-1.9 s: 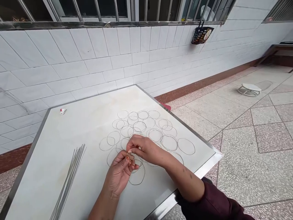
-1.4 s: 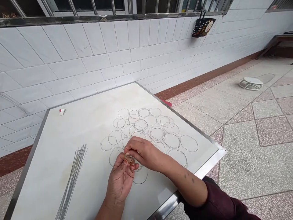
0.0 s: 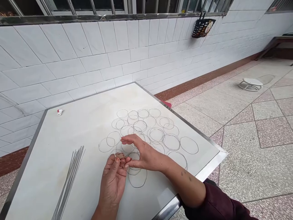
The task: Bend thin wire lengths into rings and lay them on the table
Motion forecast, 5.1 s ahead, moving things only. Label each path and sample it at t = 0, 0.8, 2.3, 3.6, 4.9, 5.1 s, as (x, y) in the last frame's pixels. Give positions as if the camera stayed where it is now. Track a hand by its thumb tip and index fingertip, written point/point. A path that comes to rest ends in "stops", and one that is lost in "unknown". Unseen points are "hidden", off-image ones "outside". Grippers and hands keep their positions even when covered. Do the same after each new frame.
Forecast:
right hand: (126, 170)/(122, 138) (122, 171)/(124, 138) (122, 161)/(124, 161) (125, 154)/(128, 154) (129, 147)/(130, 153) (130, 146)/(130, 151)

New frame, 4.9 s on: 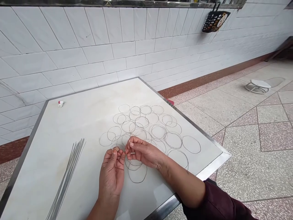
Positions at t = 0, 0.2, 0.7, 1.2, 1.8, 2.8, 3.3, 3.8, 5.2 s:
thin wire ring: (122, 145) (122, 144) (125, 144) (125, 144) (128, 146) (137, 159) (137, 159) stops
left hand: (118, 150)/(114, 152) (118, 150)/(115, 153) (120, 151)/(119, 154) (122, 152)/(122, 155) (124, 152)/(123, 155) (132, 155)/(132, 158) (130, 154)/(129, 160) (129, 153)/(129, 159) (130, 155)/(130, 156)
right hand: (130, 142)/(131, 148) (131, 141)/(131, 147) (134, 140)/(133, 143) (135, 138)/(134, 144) (135, 138)/(136, 142) (131, 152)/(130, 153) stops

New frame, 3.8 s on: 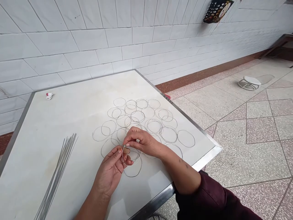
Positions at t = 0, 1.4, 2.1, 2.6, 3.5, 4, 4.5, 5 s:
left hand: (123, 149)/(123, 155) (124, 151)/(124, 152) (126, 151)/(125, 152) (127, 151)/(126, 154) (126, 151)/(126, 150) (128, 152)/(126, 152) (126, 150)/(123, 153) (124, 152)/(119, 155)

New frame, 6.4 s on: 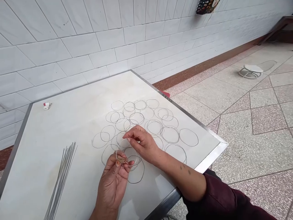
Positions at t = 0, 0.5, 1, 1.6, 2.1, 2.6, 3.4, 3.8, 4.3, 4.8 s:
thin wire ring: (128, 153) (129, 154) (122, 148) (121, 147) (118, 148) (113, 150) stops
left hand: (120, 160)/(119, 162) (121, 159)/(122, 162) (117, 158)/(115, 158) (115, 157)/(114, 157) (113, 158)/(111, 158) (108, 156)/(106, 159) (108, 155)/(105, 157) (109, 155)/(106, 158) (108, 155)/(106, 156) (106, 154)/(105, 155)
right hand: (130, 140)/(124, 139) (127, 141)/(125, 140) (129, 142)/(124, 135) (124, 147)/(121, 135) (120, 169)/(118, 135) (122, 160)/(122, 156) (121, 156)/(119, 158) (121, 154)/(119, 158) (118, 156)/(117, 161) (118, 158)/(116, 160)

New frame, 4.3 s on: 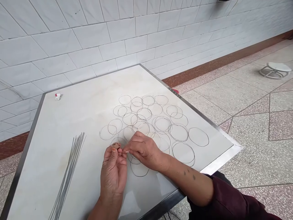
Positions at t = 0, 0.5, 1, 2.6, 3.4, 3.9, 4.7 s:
thin wire ring: (121, 144) (120, 144) (129, 139) (141, 129) (137, 130) (140, 132) hidden
left hand: (116, 146)/(114, 148) (114, 145)/(112, 147) (124, 147)/(121, 149) (115, 145)/(119, 139) unknown
right hand: (126, 149)/(124, 153) (126, 150)/(124, 152) (135, 132)/(134, 131) (147, 122)/(146, 123) (142, 125)/(140, 125) (147, 119)/(144, 119) (142, 203)/(139, 204)

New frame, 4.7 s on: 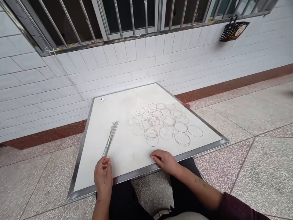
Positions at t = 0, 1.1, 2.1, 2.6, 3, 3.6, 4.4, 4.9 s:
thin wire length: hidden hidden (115, 139) (131, 144) (138, 151) (144, 149) (146, 151) (149, 152)
left hand: (109, 161)/(106, 156) (109, 150)/(110, 143) (96, 154)/(97, 146) (132, 144)/(131, 143) (130, 146)/(130, 145) (138, 150)/(138, 147) (137, 149)/(137, 146) (137, 151)/(136, 146)
right hand: (153, 156)/(151, 159) (120, 142)/(116, 143) (125, 135)/(124, 138) (134, 143)/(134, 146) (140, 152)/(140, 151) (146, 150)/(144, 151) (149, 150)/(147, 152) (159, 147)/(153, 148)

